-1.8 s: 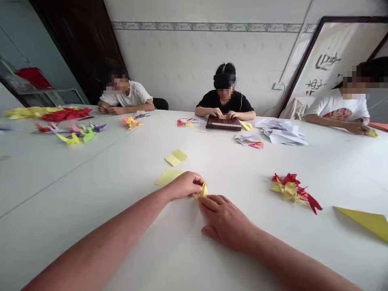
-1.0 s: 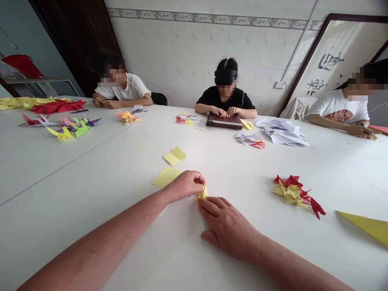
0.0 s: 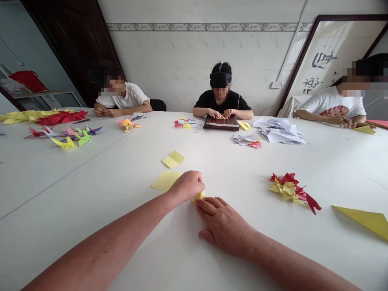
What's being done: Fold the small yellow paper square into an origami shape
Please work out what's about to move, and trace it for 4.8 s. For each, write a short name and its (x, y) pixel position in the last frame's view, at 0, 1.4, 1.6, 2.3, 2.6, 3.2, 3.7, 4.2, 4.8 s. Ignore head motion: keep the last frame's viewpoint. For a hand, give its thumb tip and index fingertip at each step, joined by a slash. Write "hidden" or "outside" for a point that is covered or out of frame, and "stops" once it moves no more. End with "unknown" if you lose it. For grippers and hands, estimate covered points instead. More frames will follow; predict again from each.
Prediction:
left hand: (198, 189)/(197, 187) (203, 188)/(200, 191) (202, 188)/(199, 190) (194, 194)/(199, 192) (193, 193)/(199, 188) (202, 195)/(199, 197) (200, 191)/(203, 186) (199, 189)/(202, 183) (196, 189)/(203, 180)
right hand: (200, 233)/(194, 208) (202, 231)/(193, 210) (202, 231)/(193, 209) (203, 231)/(193, 209) (201, 231)/(194, 211) (201, 231)/(193, 210) (201, 231)/(194, 210) (201, 231)/(194, 210) (193, 238)/(194, 214)

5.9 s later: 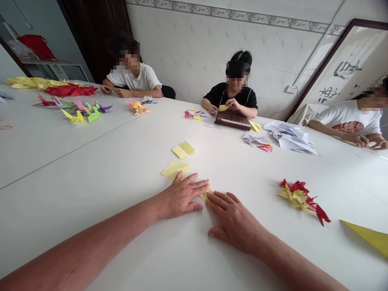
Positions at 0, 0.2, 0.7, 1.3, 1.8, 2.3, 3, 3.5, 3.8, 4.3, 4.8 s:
small folded yellow origami paper: (206, 192) (207, 191) (208, 192) (208, 194) (206, 195) (209, 195) (208, 183) (210, 191) (206, 199) stops
left hand: (205, 207)/(212, 188) (203, 206)/(208, 178) (208, 209)/(214, 186) (213, 210)/(214, 185) (209, 202)/(213, 176) (207, 194)/(212, 193) (207, 185)/(207, 183) (208, 186)/(206, 193) (202, 196)/(205, 203) (197, 200)/(197, 208) (200, 199)/(201, 204)
right hand: (206, 233)/(204, 202) (207, 232)/(204, 202) (206, 233)/(205, 201) (202, 231)/(204, 206) (204, 227)/(203, 207) (214, 220)/(209, 205) (209, 186)/(211, 190) (221, 195)/(216, 203) (211, 204)/(208, 209) (214, 224)/(205, 214) (216, 225)/(206, 216)

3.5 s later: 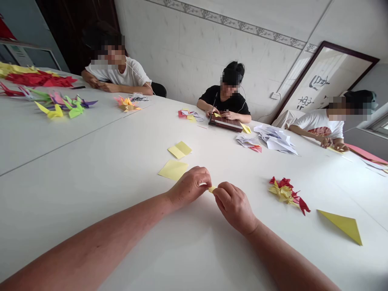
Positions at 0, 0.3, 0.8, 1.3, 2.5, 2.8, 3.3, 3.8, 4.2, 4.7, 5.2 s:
small folded yellow origami paper: (212, 189) (207, 197) (206, 198) (207, 199) (209, 199) (208, 199) (207, 198) (206, 196) (206, 195) (207, 195) (207, 199)
left hand: (209, 185)/(208, 191) (203, 194)/(206, 201) (199, 199)/(199, 206) (201, 198)/(203, 202) (201, 195)/(200, 201) (200, 195)/(200, 200) (200, 195)/(204, 196) (199, 194)/(212, 185) (198, 191)/(214, 183) (201, 203)/(206, 208) (196, 203)/(203, 208)
right hand: (221, 192)/(217, 200) (212, 202)/(210, 207) (216, 220)/(207, 212) (218, 221)/(208, 214) (219, 215)/(214, 220) (219, 215)/(213, 219) (209, 230)/(204, 208) (208, 232)/(204, 210) (207, 230)/(203, 210) (206, 229)/(203, 209) (219, 202)/(212, 202)

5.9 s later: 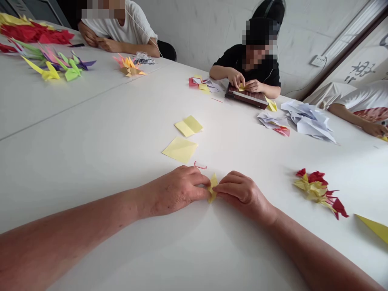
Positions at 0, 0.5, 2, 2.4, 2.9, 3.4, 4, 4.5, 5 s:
left hand: (198, 191)/(213, 200) (196, 189)/(210, 200) (197, 192)/(213, 200) (194, 196)/(216, 201) (195, 200)/(211, 204) (195, 200)/(211, 204) (187, 199)/(211, 204) (197, 197)/(213, 202) (206, 184)/(203, 194)
right hand: (219, 192)/(213, 193) (219, 188)/(214, 193) (219, 184)/(220, 189) (219, 185)/(220, 191) (220, 185)/(222, 189) (218, 182)/(222, 184) (219, 183)/(220, 179) (224, 189)/(218, 193) (225, 199)/(215, 197)

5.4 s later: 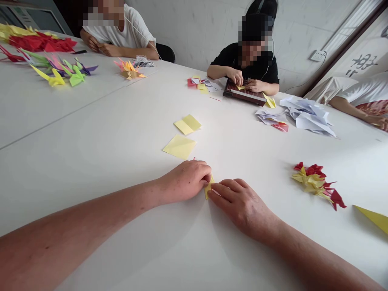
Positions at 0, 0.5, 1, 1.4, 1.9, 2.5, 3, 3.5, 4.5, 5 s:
left hand: (203, 179)/(203, 186) (203, 180)/(202, 187) (201, 180)/(201, 187) (202, 180)/(202, 187) (203, 179)/(213, 178) (201, 175)/(215, 171) (207, 181)/(208, 187) (206, 180)/(208, 185) (201, 180)/(206, 187) (184, 200)/(207, 192)
right hand: (221, 199)/(210, 197) (220, 202)/(212, 204) (220, 201)/(208, 200) (221, 202)/(209, 201) (223, 203)/(211, 203) (226, 202)/(208, 202) (226, 202)/(206, 201) (217, 185)/(214, 184) (218, 184)/(214, 192) (221, 192)/(210, 191)

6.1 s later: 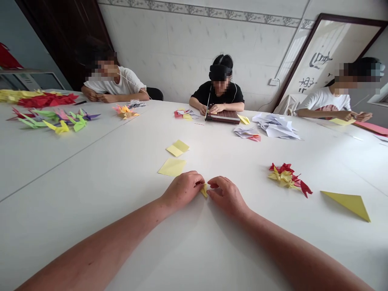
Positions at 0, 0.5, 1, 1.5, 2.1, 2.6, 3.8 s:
small folded yellow origami paper: (204, 190) (203, 178) (202, 182) stops
left hand: (201, 184)/(203, 190) (196, 176)/(200, 182) (196, 175)/(200, 180) (191, 181)/(203, 184) (197, 183)/(196, 191) (200, 182)/(195, 192) (194, 183)/(191, 190)
right hand: (212, 191)/(209, 188) (205, 180)/(205, 177) (208, 183)/(205, 180) (208, 183)/(203, 183) (210, 183)/(206, 183) (210, 185)/(206, 184) (214, 196)/(206, 194)

